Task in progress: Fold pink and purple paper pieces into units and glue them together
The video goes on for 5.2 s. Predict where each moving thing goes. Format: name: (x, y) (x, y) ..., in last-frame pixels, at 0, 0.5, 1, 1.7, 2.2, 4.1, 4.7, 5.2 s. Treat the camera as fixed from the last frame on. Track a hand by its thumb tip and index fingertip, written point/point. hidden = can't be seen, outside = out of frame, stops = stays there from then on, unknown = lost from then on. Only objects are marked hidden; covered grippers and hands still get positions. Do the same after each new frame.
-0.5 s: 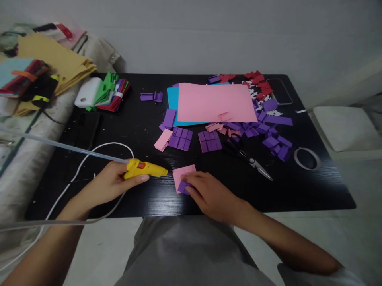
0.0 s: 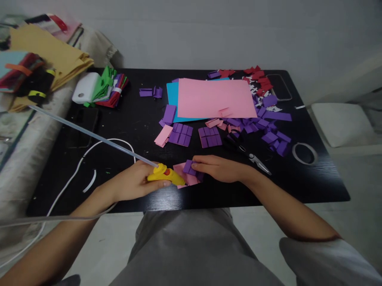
yellow hot glue gun: (165, 174) (162, 173) (154, 176) (123, 121) (130, 124) (129, 129) stops
pink folded paper piece: (185, 175) (185, 175) (185, 175) (185, 175) (185, 175) (192, 165) stops
purple folded paper piece: (192, 169) (192, 170) (191, 170) (200, 163) (190, 173) (181, 174) stops
left hand: (169, 182)/(163, 183) (167, 182)/(157, 185) (158, 184)/(153, 187) (131, 127)/(119, 142) (148, 133)/(140, 138) (168, 219)/(176, 209) (180, 187)/(184, 176) (180, 187)/(187, 175)
right hand: (192, 165)/(194, 175) (192, 166)/(193, 176) (191, 166)/(196, 176) (199, 157)/(203, 168) (187, 170)/(190, 171) (185, 178)/(184, 174) (191, 173)/(187, 175) (191, 177)/(186, 176)

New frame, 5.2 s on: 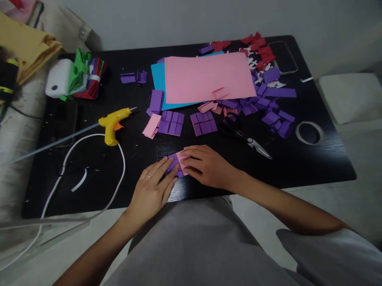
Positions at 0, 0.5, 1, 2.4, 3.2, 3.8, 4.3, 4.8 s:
left hand: (174, 179)/(180, 166) (175, 179)/(180, 166) (175, 178)/(179, 167) (174, 175)/(178, 168) (171, 177)/(176, 173) (169, 180)/(178, 168) unknown
right hand: (185, 168)/(179, 167) (185, 167)/(181, 166) (188, 175)/(182, 178) (188, 180)/(180, 178) (182, 181)/(177, 173) (179, 179)/(175, 168) (174, 143)/(170, 141) (153, 109)/(143, 95)

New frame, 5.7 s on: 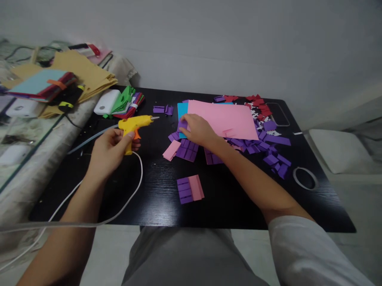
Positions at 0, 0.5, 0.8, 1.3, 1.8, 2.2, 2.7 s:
yellow hot glue gun: (133, 126) (133, 133) (151, 144) (152, 147) (148, 146) (144, 149) (145, 150)
pink folded paper piece: (195, 188) (195, 188) (195, 188) (195, 188) (191, 185) (191, 185) (188, 176)
purple folded paper piece: (185, 191) (185, 191) (185, 191) (185, 191) (182, 193) (181, 194) (179, 185)
purple folded paper piece: (182, 126) (193, 124) (213, 173) (200, 190) (197, 178) (204, 183) (197, 176)
left hand: (138, 134)/(129, 138) (146, 147)/(142, 144) (158, 155)/(157, 157) (160, 157)/(157, 159) (156, 155)/(153, 159) (153, 159)/(151, 162) (156, 160)/(153, 161)
right hand: (183, 128)/(180, 125) (197, 117)/(190, 113) (207, 161)/(202, 160) (190, 191)/(194, 180) (193, 178)/(189, 178) (192, 189)/(196, 183) (189, 179)/(190, 181)

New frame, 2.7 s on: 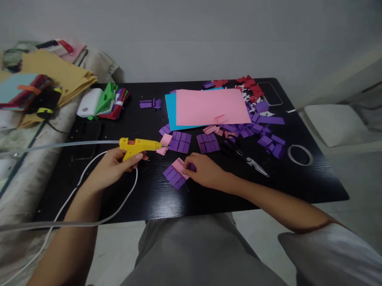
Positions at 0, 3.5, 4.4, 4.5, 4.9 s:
yellow hot glue gun: (135, 147) (150, 167) (164, 163) stops
purple folded paper piece: (174, 177) (175, 187) stops
left hand: (146, 156)/(146, 158) (155, 173)/(148, 177) (169, 169)/(159, 174) (169, 168)/(158, 174) (168, 165)/(158, 171)
right hand: (185, 171)/(186, 172) (185, 194)/(175, 181) stops

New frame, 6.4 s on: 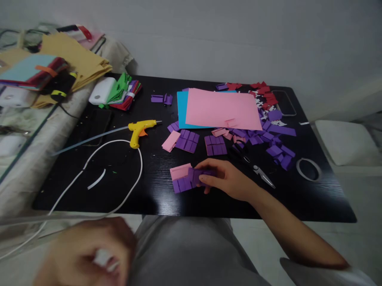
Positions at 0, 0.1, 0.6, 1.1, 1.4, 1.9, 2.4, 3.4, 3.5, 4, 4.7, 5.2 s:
purple folded paper piece: (182, 185) (182, 185) (182, 185) (182, 185) (182, 185) (182, 185) (187, 184) (190, 181) (190, 182) (189, 182) (180, 185) (178, 186)
purple folded paper piece: (202, 177) (201, 177) (190, 173) (183, 167) (183, 168) (183, 170) (184, 170) (188, 170) (188, 170) (188, 170) (180, 172) (182, 171)
left hand: outside (165, 245)/(166, 249) (180, 185)/(187, 175) (180, 176)/(184, 166) (181, 177)/(185, 168) (179, 178)/(182, 171) (178, 178)/(182, 172) (183, 188)/(193, 172) (183, 189)/(194, 172) (183, 188)/(195, 172) (163, 183)/(174, 174) (165, 186)/(179, 178)
right hand: (197, 178)/(194, 172) (195, 181)/(191, 173) (188, 179)/(192, 167) (187, 165)/(186, 157) (189, 163)/(185, 161) (188, 165)/(184, 162) (190, 192)/(185, 186) (186, 198)/(184, 183) (186, 198)/(184, 184) (186, 198)/(185, 183) (188, 185)/(180, 178) (188, 188)/(180, 178)

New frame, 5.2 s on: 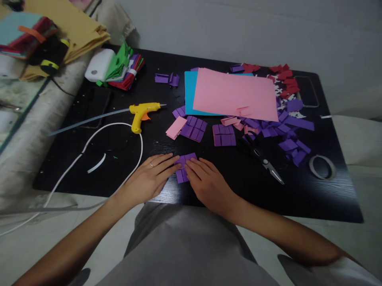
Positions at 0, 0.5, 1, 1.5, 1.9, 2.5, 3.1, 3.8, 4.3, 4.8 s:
pink folded paper piece: hidden hidden hidden hidden hidden hidden hidden hidden (177, 150) (161, 151)
purple folded paper piece: (183, 176) (182, 175) (182, 176) (182, 176) (182, 176) (182, 176) (192, 175) (191, 174) (183, 154) (169, 153)
purple folded paper piece: (186, 160) (185, 160) (186, 159) (186, 160) (186, 158) (186, 160) (189, 161) (186, 162) (171, 144) (153, 149)
left hand: (168, 174)/(182, 167) (167, 174)/(182, 167) (169, 174)/(183, 168) (168, 173)/(183, 168) (173, 172)/(181, 171) (168, 172)/(181, 168) (177, 166)/(184, 164) (188, 169)/(181, 159) (179, 146)/(175, 141) (162, 145)/(160, 143)
right hand: (192, 177)/(183, 167) (191, 177)/(183, 167) (191, 176)/(182, 168) (190, 176)/(183, 168) (190, 176)/(183, 170) (190, 176)/(183, 170) (204, 161)/(196, 159) (216, 165)/(210, 164) (211, 163)/(206, 157) (200, 180)/(195, 170)

